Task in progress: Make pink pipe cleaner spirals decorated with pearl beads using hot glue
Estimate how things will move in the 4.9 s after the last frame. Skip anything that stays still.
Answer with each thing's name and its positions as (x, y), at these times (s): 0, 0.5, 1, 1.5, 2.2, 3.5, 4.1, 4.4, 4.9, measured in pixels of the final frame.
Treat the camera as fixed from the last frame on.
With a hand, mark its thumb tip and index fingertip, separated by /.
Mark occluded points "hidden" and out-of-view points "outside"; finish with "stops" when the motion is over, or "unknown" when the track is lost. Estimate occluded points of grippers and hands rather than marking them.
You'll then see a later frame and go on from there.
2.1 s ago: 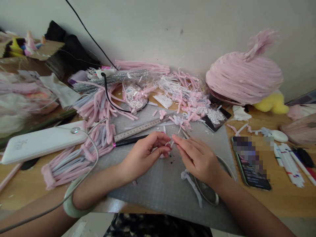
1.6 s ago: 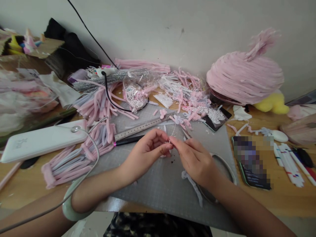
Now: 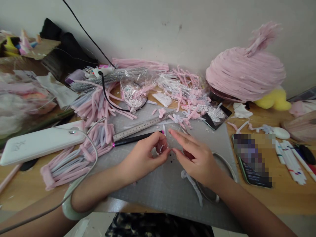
pearl bead loop on thin wire: (162, 148) (163, 145) (167, 147) (170, 148) (170, 146) (172, 148) (170, 149) (172, 148) (170, 150)
left hand: (168, 150)/(166, 150) (171, 147)/(166, 144) (172, 150)/(168, 147) (172, 147)/(170, 147) (173, 148)/(171, 146) (171, 152)/(171, 149) (169, 148)/(166, 155) (169, 149)/(169, 153) (169, 149)/(168, 153)
right hand: (177, 148)/(168, 130) (179, 147)/(169, 138) (178, 149)/(174, 144) (175, 151)/(172, 149) (177, 152)/(173, 144) (181, 153)/(177, 145) (179, 156)/(174, 148) (182, 154)/(177, 146) (181, 156)/(176, 149)

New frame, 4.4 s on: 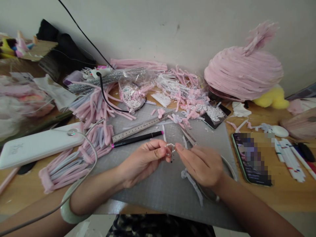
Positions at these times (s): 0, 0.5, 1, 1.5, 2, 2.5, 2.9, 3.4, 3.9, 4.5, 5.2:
pearl bead loop on thin wire: (171, 148) (169, 151) (167, 147) (164, 150) (164, 152) (163, 154) (164, 155) (164, 156) (165, 158) (171, 158) (167, 152)
left hand: (168, 149)/(168, 154) (168, 150)/(167, 154) (166, 143)/(166, 151) (173, 156)/(173, 147) (169, 155)/(168, 152) (172, 159)/(173, 150) (170, 158)/(167, 156) (173, 160)/(166, 157) (174, 166)/(167, 156) (170, 161)/(168, 160) (172, 158)/(166, 146)
right hand: (181, 154)/(176, 146) (180, 156)/(175, 149) (177, 151)/(173, 147) (177, 154)/(173, 149) (177, 154)/(174, 149) (177, 156)/(174, 152) (177, 156)/(175, 152) (176, 158)/(172, 150) (178, 159)/(172, 149) (179, 154)/(170, 153) (177, 155)/(169, 145)

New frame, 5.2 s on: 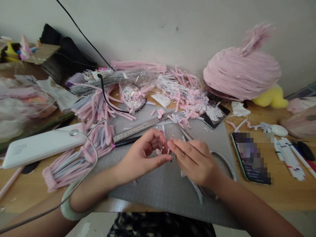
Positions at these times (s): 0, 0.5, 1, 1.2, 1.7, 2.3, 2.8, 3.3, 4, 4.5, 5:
left hand: (172, 156)/(165, 144) (169, 150)/(166, 148) (169, 145)/(170, 143) (172, 147)/(170, 146) (165, 137)/(162, 142) (164, 135)/(158, 139) (165, 137)/(160, 140) (165, 136)/(159, 137) (167, 139)/(162, 138) (162, 136)/(153, 131) (167, 143)/(169, 140)
right hand: (176, 154)/(169, 143) (173, 148)/(171, 148) (169, 149)/(166, 152) (167, 152)/(167, 158) (168, 150)/(162, 151) (174, 146)/(170, 147) (171, 152)/(166, 149) (169, 158)/(170, 151) (177, 150)/(166, 145) (171, 152)/(166, 144) (172, 151)/(167, 142)

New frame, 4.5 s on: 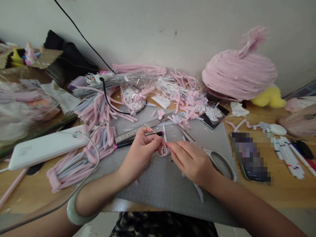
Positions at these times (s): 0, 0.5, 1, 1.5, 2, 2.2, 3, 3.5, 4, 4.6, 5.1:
pearl bead loop on thin wire: (163, 151) (165, 150) (166, 147) (167, 148) (166, 150) (167, 150) (166, 147) (168, 149) (171, 156) (173, 163) (165, 143)
left hand: (163, 137)/(154, 132) (167, 143)/(169, 140) (171, 149)/(170, 141) (170, 152)/(173, 146) (172, 156)/(177, 147) (172, 156)/(178, 147) (172, 152)/(172, 152) (170, 154)/(171, 160) (172, 161)/(169, 168) (172, 167)/(173, 174) (170, 145)/(169, 151)
right hand: (171, 152)/(167, 144) (172, 151)/(168, 142) (174, 150)/(169, 143) (176, 152)/(170, 147) (179, 153)/(174, 153) (181, 152)/(175, 152) (179, 152)/(169, 143) (181, 153)/(171, 145) (182, 155)/(181, 157) (179, 162)/(183, 168) (184, 129)/(179, 124)

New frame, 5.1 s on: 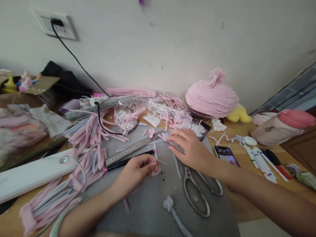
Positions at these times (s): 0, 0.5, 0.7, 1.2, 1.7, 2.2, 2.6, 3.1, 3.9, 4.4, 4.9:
pearl bead loop on thin wire: (155, 161) (154, 159) (156, 165) (159, 168) (158, 165) (155, 160) (158, 169) (156, 160) (154, 162) (154, 165) (157, 165)
left hand: (160, 163)/(159, 169) (159, 162)/(159, 163) (160, 169)/(161, 171) (165, 172)/(162, 178) (162, 167)/(162, 172) (159, 161)/(159, 157) (167, 174)/(160, 164) (160, 165)/(160, 162) (154, 157)/(154, 167) (155, 162)/(160, 170) (162, 170)/(158, 165)
right hand: (171, 146)/(167, 142) (168, 162)/(161, 152) (163, 171)/(156, 161) (166, 165)/(162, 170) (161, 157)/(159, 162) (174, 157)/(182, 165) (158, 158)/(155, 157) (162, 154)/(158, 155) (159, 160)/(157, 153) (158, 160)/(156, 160) (160, 161)/(158, 160)

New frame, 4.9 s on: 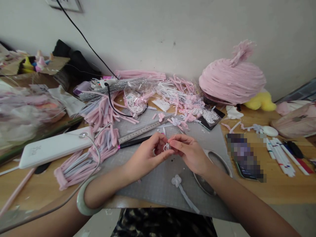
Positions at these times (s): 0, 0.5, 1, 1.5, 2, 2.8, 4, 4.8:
pearl bead loop on thin wire: (167, 145) (165, 145) (163, 134) (158, 125) (158, 128) (161, 135) (159, 131) (164, 136)
large silver scissors: (198, 160) (198, 160) (200, 153) (210, 160) (197, 157) (189, 154) (189, 136) (180, 136)
grey pipe cleaner with knotted end: (183, 192) (183, 192) (183, 192) (183, 192) (190, 193) stops
left hand: (173, 151)/(168, 147) (169, 148)/(171, 152) (165, 134)/(164, 138) (159, 129)/(160, 126) (160, 131)/(156, 127) (164, 136)/(155, 133) (162, 131)/(158, 130) (168, 139)/(163, 137)
right hand: (171, 142)/(169, 142) (168, 142)/(167, 143) (201, 163)/(209, 164) (210, 167)/(212, 168) (198, 172)/(195, 170) (183, 169)/(188, 165) (185, 140)/(191, 143) (168, 134)/(164, 136)

